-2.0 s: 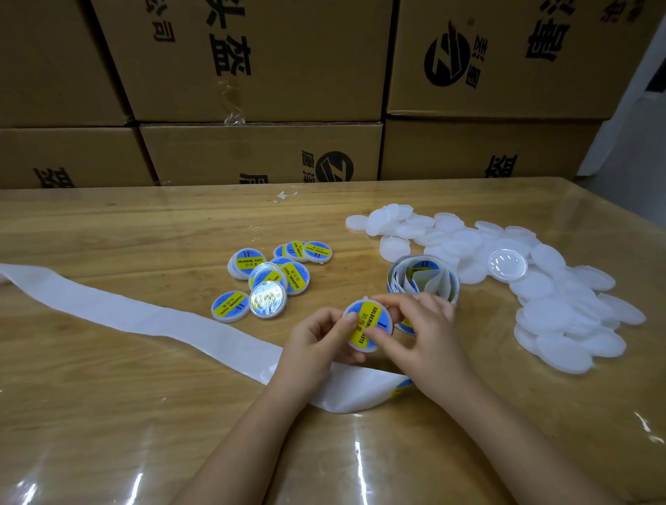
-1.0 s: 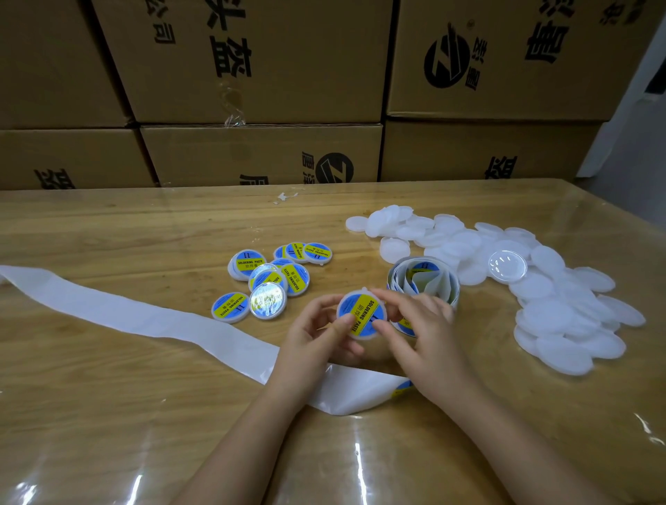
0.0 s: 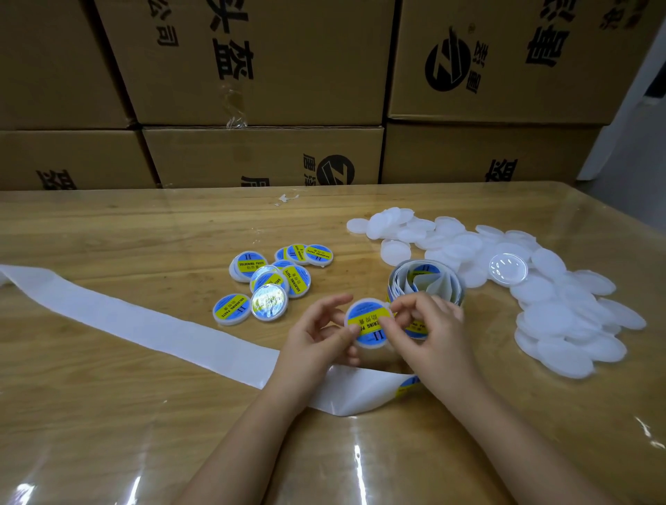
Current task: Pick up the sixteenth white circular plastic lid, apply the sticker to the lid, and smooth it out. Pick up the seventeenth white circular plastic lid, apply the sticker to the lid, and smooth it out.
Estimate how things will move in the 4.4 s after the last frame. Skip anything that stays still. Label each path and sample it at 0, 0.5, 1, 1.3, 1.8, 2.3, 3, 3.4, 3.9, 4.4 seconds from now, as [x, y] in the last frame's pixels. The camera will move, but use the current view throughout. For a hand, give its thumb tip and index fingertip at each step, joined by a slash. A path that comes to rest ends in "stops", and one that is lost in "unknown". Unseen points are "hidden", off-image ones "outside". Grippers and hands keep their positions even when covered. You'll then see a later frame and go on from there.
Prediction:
white plastic lid with sticker: [369, 323] [297, 303] [301, 293] [293, 285] stops
white plastic lid: hidden hidden hidden hidden hidden hidden [377, 316] [341, 300] [338, 302] [331, 320]
white plastic lid with sticker: [270, 302] [270, 302] [264, 299] [254, 296] [261, 324] stops
left hand: [356, 327]/[355, 299] [287, 303]/[280, 288] [314, 322]/[313, 310] [317, 322]/[312, 307] [382, 361]/[382, 359] [363, 344]/[358, 362] [359, 315]/[365, 323] [334, 307]/[340, 316] [341, 308]/[333, 321] [330, 307]/[318, 335]
right hand: [380, 318]/[388, 313] [395, 311]/[391, 326] [406, 304]/[391, 319] [489, 268]/[467, 265] [497, 302]/[493, 283] [489, 298]/[492, 288] [372, 335]/[372, 299] [379, 330]/[370, 294] [365, 346]/[352, 325] [371, 344]/[371, 347]

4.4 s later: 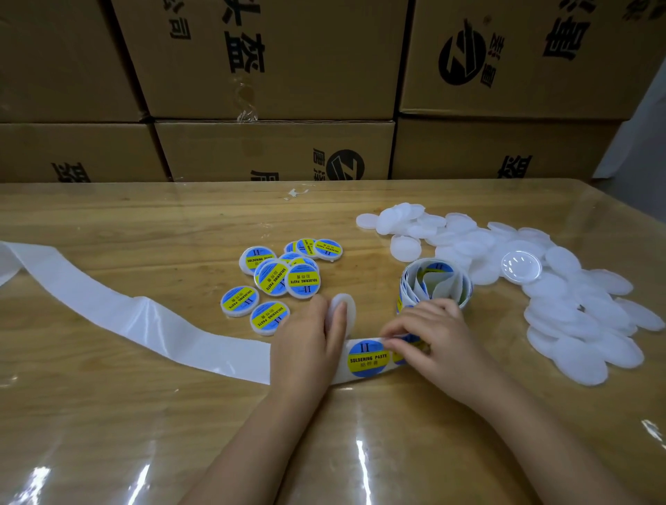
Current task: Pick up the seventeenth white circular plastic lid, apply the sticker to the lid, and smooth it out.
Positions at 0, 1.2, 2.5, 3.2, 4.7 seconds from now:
white plastic lid: [341, 313] [370, 319] [366, 298] [381, 309] [374, 305]
round blue and yellow sticker: [368, 357] [356, 365] [391, 302] [385, 310] [375, 304]
left hand: [340, 301]/[327, 329] [366, 311]/[362, 335] [360, 312]/[369, 306] [372, 321]/[381, 315] [362, 311]/[371, 321]
right hand: [381, 339]/[381, 341] [361, 350]/[358, 345] [409, 302]/[406, 301] [400, 309]/[400, 307] [409, 299]/[393, 294]

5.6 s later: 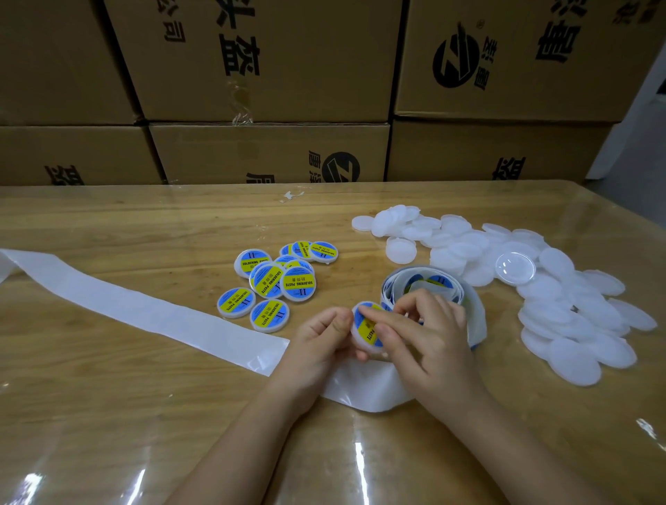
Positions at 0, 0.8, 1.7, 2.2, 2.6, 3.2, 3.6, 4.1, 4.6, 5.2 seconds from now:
white plastic lid: [371, 326] [353, 317] [352, 321] [364, 334] [368, 338] [345, 320] [361, 341] [369, 317] [345, 304] [284, 302]
round blue and yellow sticker: [371, 326] [353, 316] [352, 320] [364, 334] [368, 338] [345, 318] [361, 341] [369, 317] [345, 304] [284, 302]
left hand: [357, 310]/[365, 334] [333, 302]/[354, 313] [330, 301]/[351, 316] [346, 303]/[356, 337] [350, 308]/[365, 337] [323, 294]/[331, 313] [344, 302]/[366, 324] [357, 317]/[365, 315] [336, 303]/[339, 311] [283, 323]/[281, 317]
right hand: [383, 319]/[361, 304] [391, 319]/[369, 317] [391, 317]/[371, 314] [377, 328]/[352, 313] [377, 327]/[356, 308] [380, 329]/[357, 321] [373, 325]/[364, 301] [371, 324]/[376, 291] [419, 295]/[400, 289] [443, 286]/[425, 285]

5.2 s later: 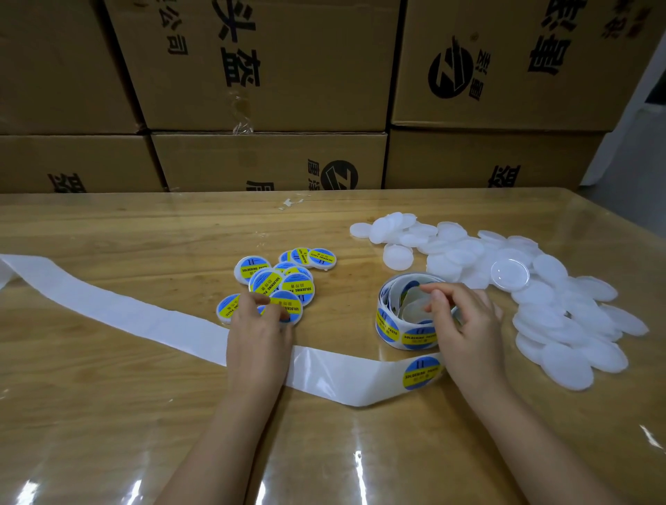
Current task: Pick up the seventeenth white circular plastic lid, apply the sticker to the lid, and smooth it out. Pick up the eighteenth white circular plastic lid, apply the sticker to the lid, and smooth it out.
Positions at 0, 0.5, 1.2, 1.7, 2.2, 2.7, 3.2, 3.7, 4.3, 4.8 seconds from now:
white plastic lid: [283, 308] [295, 294] stops
white plastic lid: hidden hidden hidden [393, 320] [375, 335] [344, 322] [358, 327] [368, 327] [360, 327] [350, 307]
round blue and yellow sticker: [283, 308] [295, 294] stops
round blue and yellow sticker: [421, 373] [421, 373] [421, 373] [421, 373] [421, 373] [421, 373] [358, 365] [352, 375] [365, 367] [386, 304]
left hand: [282, 329]/[280, 323] [291, 324]/[290, 318] [371, 363]/[370, 364] [365, 333]/[372, 317] [368, 334]/[358, 347] [340, 320]/[321, 330] [348, 317]/[351, 338] [367, 331]/[369, 345] [355, 323]/[355, 343] [334, 309]/[346, 318]
right hand: [438, 292]/[421, 291] [514, 300]/[511, 284] [523, 288]/[511, 269] [402, 309]/[410, 289] [393, 322]/[385, 310] [377, 351]/[380, 354] [368, 351]/[365, 348] [361, 358]/[351, 349] [370, 337]/[364, 338] [407, 307]/[405, 302]

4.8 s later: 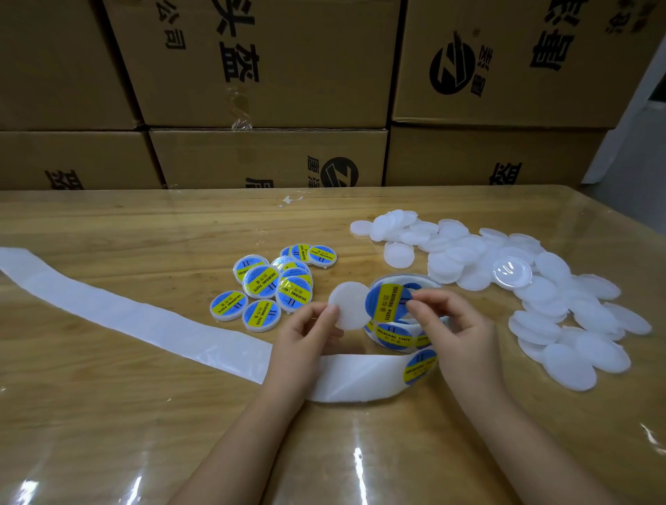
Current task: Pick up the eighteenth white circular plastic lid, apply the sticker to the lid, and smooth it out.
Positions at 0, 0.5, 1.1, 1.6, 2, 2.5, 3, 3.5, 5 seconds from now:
white plastic lid: [351, 305] [372, 315] [371, 315] [377, 319] [362, 311] [360, 312] [369, 325] [365, 330] [358, 311]
round blue and yellow sticker: [387, 303] [377, 317] [376, 318] [382, 322] [365, 311] [361, 312] [374, 324] [369, 329] [350, 309]
left hand: [335, 307]/[347, 317] [356, 319]/[365, 320] [358, 323]/[366, 322] [369, 327]/[372, 330] [346, 313]/[361, 322] [337, 310]/[358, 322] [345, 312]/[360, 338] [342, 305]/[353, 340] [348, 309]/[362, 298]
right hand: [409, 306]/[407, 300] [392, 315]/[391, 313] [391, 315]/[391, 315] [389, 318]/[396, 321] [412, 302]/[401, 293] [397, 319]/[380, 313] [375, 330]/[353, 313] [369, 334]/[347, 314] [363, 315]/[372, 284]

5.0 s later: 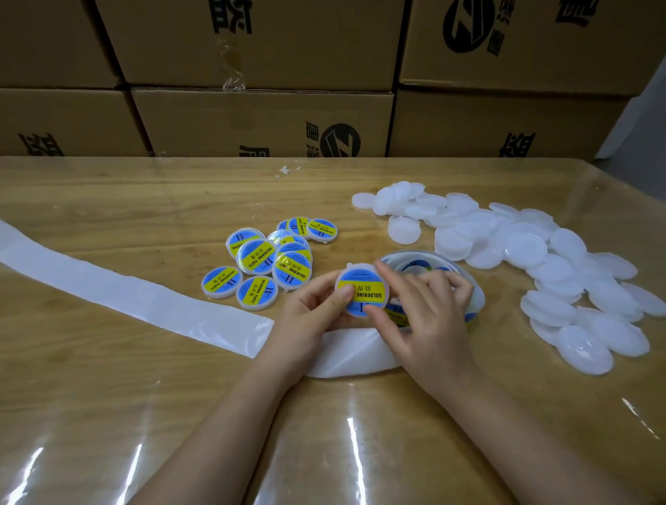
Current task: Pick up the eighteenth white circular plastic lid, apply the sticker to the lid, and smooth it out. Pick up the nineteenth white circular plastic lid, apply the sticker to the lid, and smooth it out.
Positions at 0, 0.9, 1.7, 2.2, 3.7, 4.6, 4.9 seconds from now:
white plastic lid: [362, 289] [366, 293] [364, 298] [373, 298] [300, 254] [284, 299] hidden
white plastic lid: hidden hidden hidden hidden hidden [372, 304] [324, 285]
sticker roll with backing strip: [427, 279] [427, 279] [427, 279] [427, 279] [427, 279] [413, 287] [409, 285]
round blue and yellow sticker: [362, 291] [366, 295] [364, 300] [373, 299] [300, 254] [284, 299] hidden
left hand: [352, 288]/[366, 276] [360, 289]/[364, 270] [353, 290]/[359, 260] [361, 295]/[370, 271] [320, 282]/[321, 282] [368, 302]/[357, 318] [315, 282]/[305, 295]
right hand: [368, 295]/[379, 261] [388, 286]/[389, 267] [372, 298]/[380, 277] [374, 302]/[387, 279] [521, 290]/[519, 270] [431, 284]/[415, 267] [400, 304]/[402, 304]

